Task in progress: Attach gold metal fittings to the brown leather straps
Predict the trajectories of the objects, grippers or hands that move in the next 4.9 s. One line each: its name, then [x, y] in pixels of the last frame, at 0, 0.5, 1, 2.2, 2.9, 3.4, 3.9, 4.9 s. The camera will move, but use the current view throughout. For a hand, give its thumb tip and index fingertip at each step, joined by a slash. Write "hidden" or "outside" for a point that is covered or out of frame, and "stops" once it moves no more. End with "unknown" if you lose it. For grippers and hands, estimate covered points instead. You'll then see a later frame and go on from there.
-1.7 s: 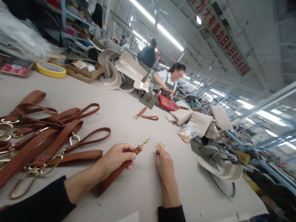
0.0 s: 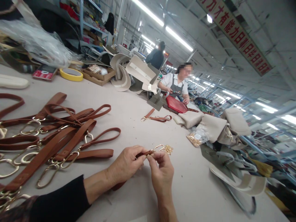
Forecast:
brown leather loop strap with gold clasp: [135, 162] [137, 167] [139, 166] [200, 177] stops
brown leather loop strap with gold clasp: [103, 138] [103, 138] [103, 138] [121, 120] [138, 131] [130, 126] [134, 126] [139, 135]
left hand: [146, 157]/[150, 159] [146, 160]/[147, 161] [146, 162]/[153, 161] [111, 130]/[108, 135] [130, 143]/[132, 138] [126, 135]/[129, 133] [127, 136]/[130, 135] [132, 146]/[136, 142]

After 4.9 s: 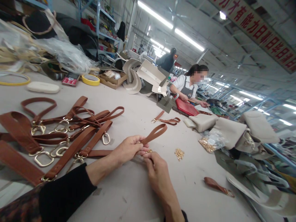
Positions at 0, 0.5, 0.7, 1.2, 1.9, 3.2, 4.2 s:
brown leather loop strap with gold clasp: [151, 136] [157, 144] [157, 144] [160, 147] stops
left hand: [145, 147]/[149, 143] [150, 154]/[155, 155] [150, 155]/[156, 156] [152, 152]/[156, 148] [153, 157]/[155, 152] [150, 154]/[154, 156] [149, 163]/[154, 150]
right hand: [147, 158]/[142, 158] [151, 154]/[148, 154] [152, 154]/[152, 155] [167, 151]/[169, 151] [183, 160]/[180, 157] [155, 157]/[151, 155] [154, 158]/[152, 156]

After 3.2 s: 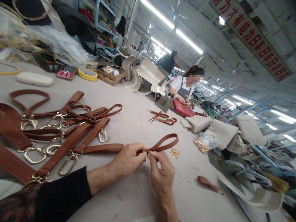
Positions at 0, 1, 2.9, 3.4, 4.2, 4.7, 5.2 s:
brown leather loop strap with gold clasp: [209, 184] hidden outside hidden hidden hidden hidden
brown leather loop strap with gold clasp: [158, 146] [159, 147] outside hidden hidden hidden hidden
brown leather loop strap with gold clasp: [65, 150] [65, 150] hidden hidden [152, 132] [154, 141] [157, 148]
left hand: [147, 153]/[151, 155] [146, 162]/[152, 149] unknown
right hand: [152, 156]/[148, 154] [151, 157]/[149, 155] outside outside [153, 159]/[150, 160] [158, 155]/[156, 157] [153, 159]/[152, 158]

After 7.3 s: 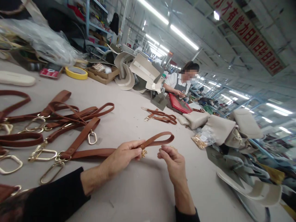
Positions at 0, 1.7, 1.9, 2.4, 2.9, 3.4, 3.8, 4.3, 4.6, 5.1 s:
brown leather loop strap with gold clasp: [153, 141] [150, 149] [157, 147] [156, 147] [158, 145] [159, 144] [162, 147] [163, 149] [166, 151] [168, 159]
left hand: [145, 151]/[149, 143] [140, 165]/[151, 157] [144, 165]/[154, 157] [147, 158]/[153, 157] [147, 158]/[154, 155] [148, 157]/[154, 155] [148, 160]/[154, 163] [149, 157]/[155, 153] [146, 158]/[155, 154] [143, 158]/[150, 159]

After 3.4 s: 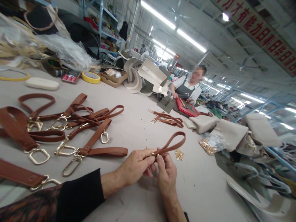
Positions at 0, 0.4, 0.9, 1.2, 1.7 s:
brown leather loop strap with gold clasp: [167, 146] [170, 149] [171, 151] [174, 153] [177, 161]
left hand: [156, 158]/[162, 156] [157, 160]/[162, 164] [158, 158]/[163, 154] [155, 158]/[163, 155] [152, 159]/[159, 160]
right hand: [160, 156]/[156, 152] [159, 157]/[156, 153] [158, 159]/[157, 152] [159, 160]/[158, 154] [157, 162]/[157, 155]

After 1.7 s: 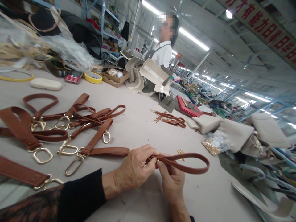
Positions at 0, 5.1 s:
brown leather loop strap with gold clasp: [21, 173] [141, 143]
left hand: [155, 159]/[161, 161] [146, 141]/[146, 140]

